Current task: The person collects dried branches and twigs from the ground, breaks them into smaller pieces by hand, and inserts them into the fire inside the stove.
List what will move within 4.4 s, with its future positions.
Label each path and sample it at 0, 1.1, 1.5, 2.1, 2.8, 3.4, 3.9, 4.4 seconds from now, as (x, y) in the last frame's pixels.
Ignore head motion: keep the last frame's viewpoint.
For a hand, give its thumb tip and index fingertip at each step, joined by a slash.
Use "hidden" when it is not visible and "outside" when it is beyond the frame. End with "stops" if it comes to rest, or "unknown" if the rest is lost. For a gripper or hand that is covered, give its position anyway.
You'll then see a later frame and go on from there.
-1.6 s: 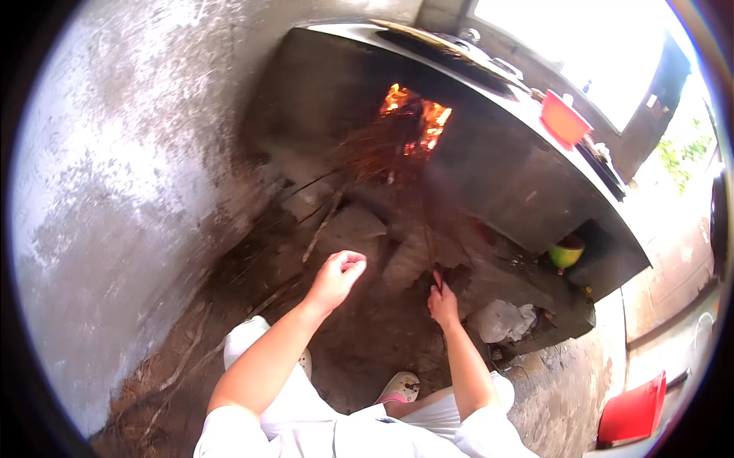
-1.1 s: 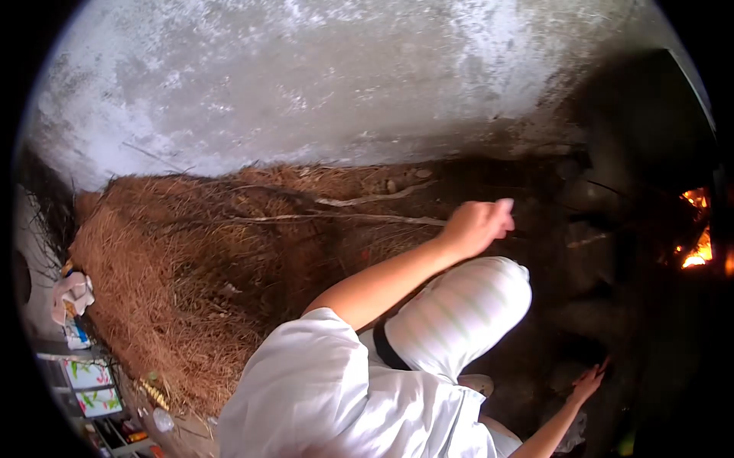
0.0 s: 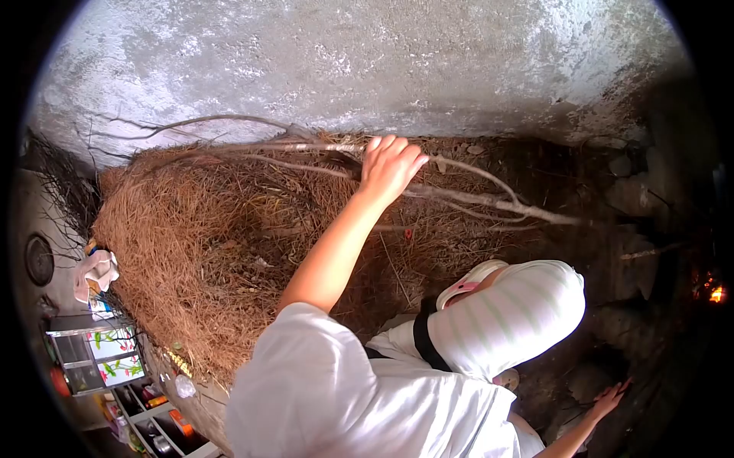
long pale forked branch: (384, 166) (533, 296) stops
thick crooked branch: hidden (358, 192) (368, 235) (396, 216) stops
bunch of thin dark twigs: hidden (283, 175) (283, 175) (296, 185) (309, 146) (557, 183) (613, 301) (699, 271)
left hand: (424, 159)/(414, 154) (356, 183)/(349, 171) (343, 224)/(329, 239) (314, 197)/(302, 202) (322, 155)/(323, 154) (540, 190)/(560, 191) (597, 288)/(602, 288) (503, 204)/(503, 184)
right hand: (622, 382)/(631, 376) (621, 384)/(631, 378) (623, 383)/(632, 377) (623, 386)/(631, 379) (621, 385)/(631, 378) (642, 399)/(664, 392) (606, 283)/(610, 253) (651, 353)/(653, 359)

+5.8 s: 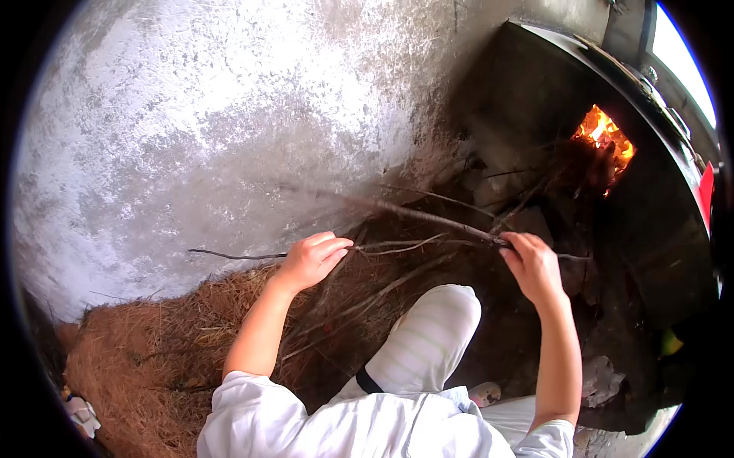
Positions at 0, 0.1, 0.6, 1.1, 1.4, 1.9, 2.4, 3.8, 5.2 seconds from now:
bunch of thin dark twigs: (419, 223) (427, 206) (419, 151) (441, 209) (433, 235) (410, 237) (396, 234) (412, 179) (405, 118)
left hand: (345, 251)/(350, 243) (346, 243)/(348, 235) (346, 182)/(343, 179) (387, 221)/(387, 211) (409, 236)/(417, 224) (393, 240)/(398, 230) (362, 240)/(365, 230) (419, 180)/(413, 177) (399, 139)/(408, 136)
right hand: (507, 251)/(509, 237) (498, 252)/(502, 241) (496, 247)/(502, 250) (509, 266)/(519, 267) (496, 273)/(501, 269) (487, 248)/(485, 255) (559, 224)/(550, 234) (556, 276)/(563, 254) (504, 216)/(492, 212)

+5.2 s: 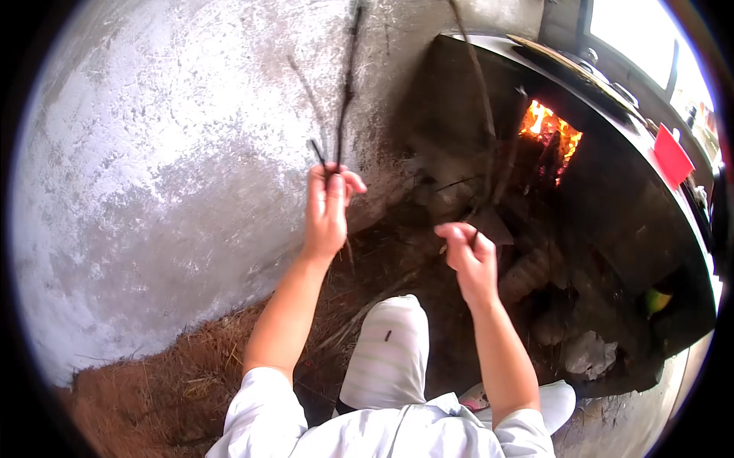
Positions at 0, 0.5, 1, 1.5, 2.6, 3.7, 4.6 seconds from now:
bunch of thin dark twigs: (341, 155) (523, 186) (475, 218) (558, 252) (434, 248) (439, 239) (443, 212)
left hand: (337, 176)/(346, 172) (417, 169)/(426, 174) (458, 184)/(466, 169) (465, 268)/(465, 263) (402, 254)/(401, 248) (426, 235)/(422, 231) (437, 209)/(437, 206)
right hand: (451, 230)/(438, 229) (507, 187)/(508, 185) (457, 234)/(459, 234) (563, 225)/(558, 223) (436, 260)/(443, 248) (443, 249)/(451, 252) (446, 223)/(460, 205)

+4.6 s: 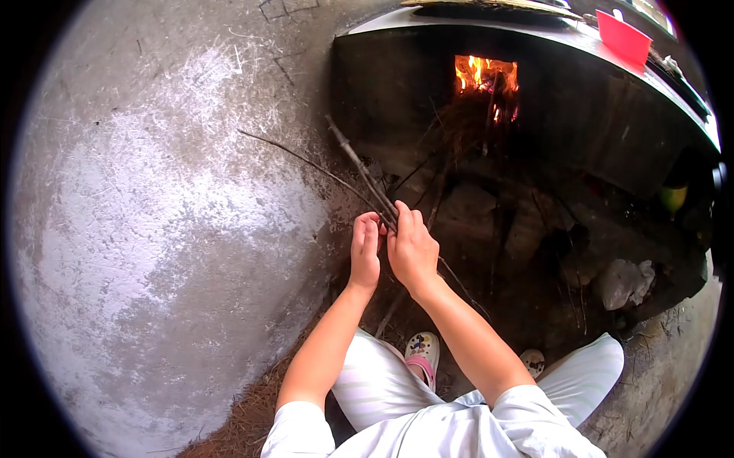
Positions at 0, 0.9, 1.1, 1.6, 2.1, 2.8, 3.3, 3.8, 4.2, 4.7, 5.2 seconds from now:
bunch of thin dark twigs: (390, 218) (374, 226) (381, 240) (382, 237) (361, 244) (520, 162) (482, 100) (471, 108) (476, 110) (484, 97) (484, 97)
slender dark forked stick: (570, 246) (570, 246) (570, 246) (570, 246) (570, 246) (570, 246) (570, 246) (570, 246) (570, 246) (545, 192) (590, 201)
left hand: (374, 221)/(379, 216) (379, 222)/(387, 216) (381, 223)/(392, 223) (360, 213)/(373, 224) (342, 210)/(353, 224) (352, 210)/(384, 210) (359, 210)/(380, 200) (379, 209)/(388, 201) (389, 208)/(401, 200) (380, 209)/(394, 203) (399, 214)/(411, 210)
right hand: (394, 229)/(401, 205) (379, 237)/(383, 207) (388, 250)/(395, 215) (409, 274)/(403, 243) (385, 291)/(387, 253) (522, 173)/(521, 144) (478, 115)/(498, 108) (503, 165)/(526, 157) (494, 167)/(489, 152) (495, 149)/(499, 133) (581, 232)/(574, 209)

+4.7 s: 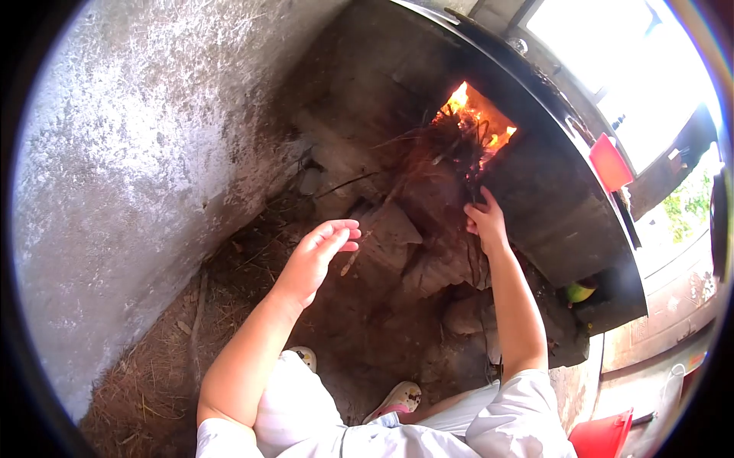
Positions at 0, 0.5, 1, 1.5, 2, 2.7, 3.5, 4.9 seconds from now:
slender dark forked stick: (478, 252) (518, 276) (511, 269) (420, 243) (517, 184) (500, 196) (496, 229) (457, 246)
left hand: (343, 230)/(358, 225) (369, 247)/(378, 244) (400, 252)/(410, 249) (382, 245)/(392, 244) (375, 241)/(388, 240) (375, 243)/(387, 241) (386, 246)/(396, 244) (373, 249)/(383, 248)
right hand: (470, 203)/(477, 187) (539, 321)/(538, 299) (529, 301)/(519, 287) (426, 232)/(419, 231) (514, 177)/(514, 180) (500, 201)/(500, 202) (502, 235)/(504, 239) (454, 235)/(448, 238)

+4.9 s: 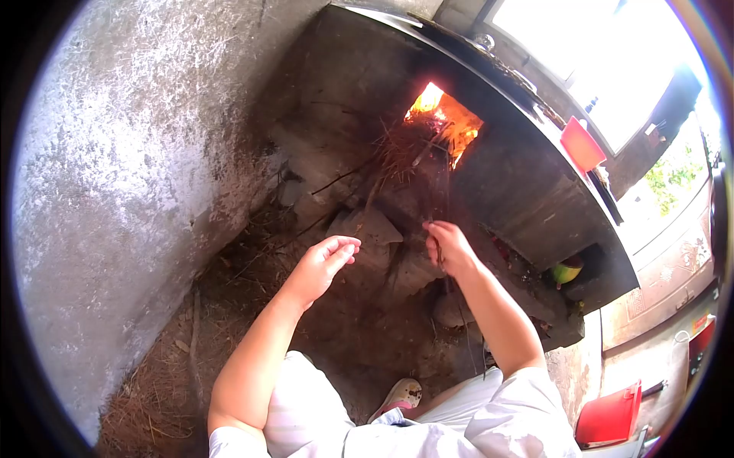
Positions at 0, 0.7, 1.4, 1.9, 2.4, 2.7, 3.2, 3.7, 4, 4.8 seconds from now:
long pale forked branch: hidden hidden hidden hidden hidden hidden hidden (196, 404) (196, 404) (173, 423)
thick crooked branch: (194, 358) (194, 358) (194, 358) (194, 358) (194, 358) (194, 358) (194, 358) (194, 358) (194, 358) (172, 430)
slender dark forked stick: (437, 240) (415, 211) (433, 202) (448, 247) (444, 214) (442, 216) (473, 251) (470, 285) (467, 306) (467, 306)
brown stick with pale broken end: (373, 197) (373, 197) (383, 193) (389, 189) (388, 188) (387, 186) (378, 206) stops
left hand: (351, 246)/(361, 245) (363, 249)/(350, 233) (353, 229)/(353, 218) (365, 213)/(369, 207) (366, 215)/(372, 210) (370, 210)/(374, 204) (344, 222)/(343, 218) (257, 405)/(267, 413) (225, 421)/(210, 408) (184, 411)/(183, 417)
right hand: (429, 228)/(424, 231) (412, 191)/(413, 195) (423, 197)/(425, 193) (445, 250)/(440, 250) (428, 199)/(435, 195) (431, 211)/(439, 199) (479, 273)/(468, 264) (501, 155)/(495, 141) (404, 301)/(402, 297) (376, 345)/(368, 333)

